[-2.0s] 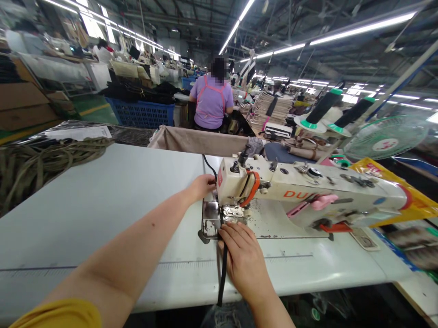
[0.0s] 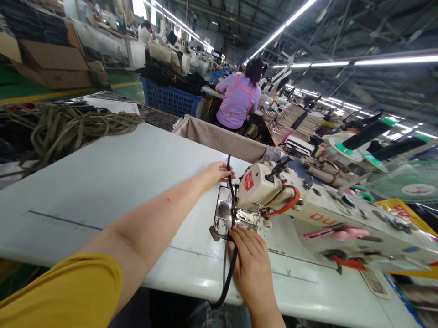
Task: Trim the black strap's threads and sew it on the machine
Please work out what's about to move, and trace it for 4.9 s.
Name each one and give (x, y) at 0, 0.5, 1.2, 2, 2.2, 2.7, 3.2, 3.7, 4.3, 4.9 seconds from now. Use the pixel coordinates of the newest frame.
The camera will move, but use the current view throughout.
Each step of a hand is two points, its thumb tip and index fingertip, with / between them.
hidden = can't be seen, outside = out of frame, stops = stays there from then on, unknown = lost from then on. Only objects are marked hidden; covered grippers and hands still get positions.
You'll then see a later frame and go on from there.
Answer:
left hand: (236, 173)/(232, 170) (242, 187)/(240, 183) (237, 173)/(234, 172) (232, 170)/(231, 166) (235, 172)/(234, 171) (241, 185)/(238, 181) (239, 179)/(237, 180) (237, 185)/(238, 180) (242, 191)/(241, 185) (235, 172)/(230, 166)

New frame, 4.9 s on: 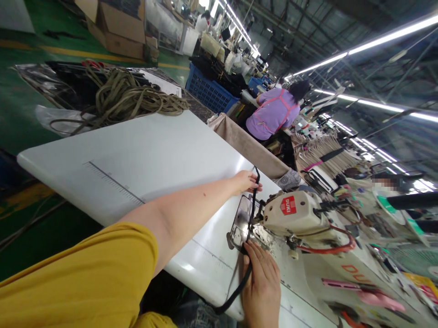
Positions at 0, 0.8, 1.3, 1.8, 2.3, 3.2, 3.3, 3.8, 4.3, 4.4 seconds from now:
left hand: (262, 187)/(259, 180) (259, 183)/(258, 179) (263, 203)/(262, 198) (261, 186)/(260, 183) (260, 179)/(259, 179) (261, 187)/(259, 181) (260, 183)/(257, 179) (263, 191)/(260, 188) (263, 202)/(261, 193) (263, 197)/(259, 188)

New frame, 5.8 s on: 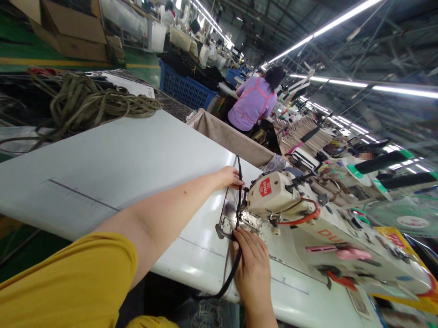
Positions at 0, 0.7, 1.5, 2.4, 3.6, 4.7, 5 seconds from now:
left hand: (249, 185)/(243, 177) (245, 175)/(240, 172) (247, 186)/(244, 181) (246, 187)/(243, 182) (243, 187)/(244, 184) (250, 191)/(246, 186) (252, 193)/(247, 184)
right hand: (235, 243)/(233, 231) (236, 243)/(233, 231) (246, 251)/(238, 242) outside outside (235, 247)/(234, 233) (238, 242)/(235, 231)

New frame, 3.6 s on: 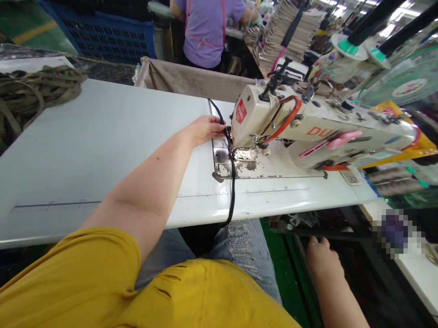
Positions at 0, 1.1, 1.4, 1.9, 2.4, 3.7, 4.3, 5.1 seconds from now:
left hand: (226, 129)/(225, 125) (234, 129)/(229, 127) (238, 131)/(230, 125) (233, 136)/(232, 125) (237, 135)/(231, 125) (229, 117)/(232, 119) (234, 125)/(223, 113) (234, 129)/(228, 117)
right hand: (295, 235)/(292, 235) (235, 183)/(230, 173) stops

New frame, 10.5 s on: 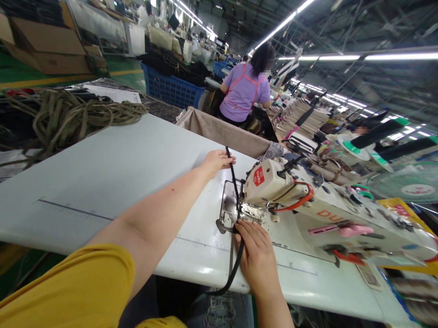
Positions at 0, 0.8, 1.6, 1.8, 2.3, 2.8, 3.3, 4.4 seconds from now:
left hand: (236, 159)/(230, 154) (241, 166)/(238, 163) (234, 156)/(233, 159) (246, 175)/(241, 172) (232, 152)/(230, 152) (219, 144)/(218, 142) (241, 169)/(240, 167) (215, 139)/(214, 138)

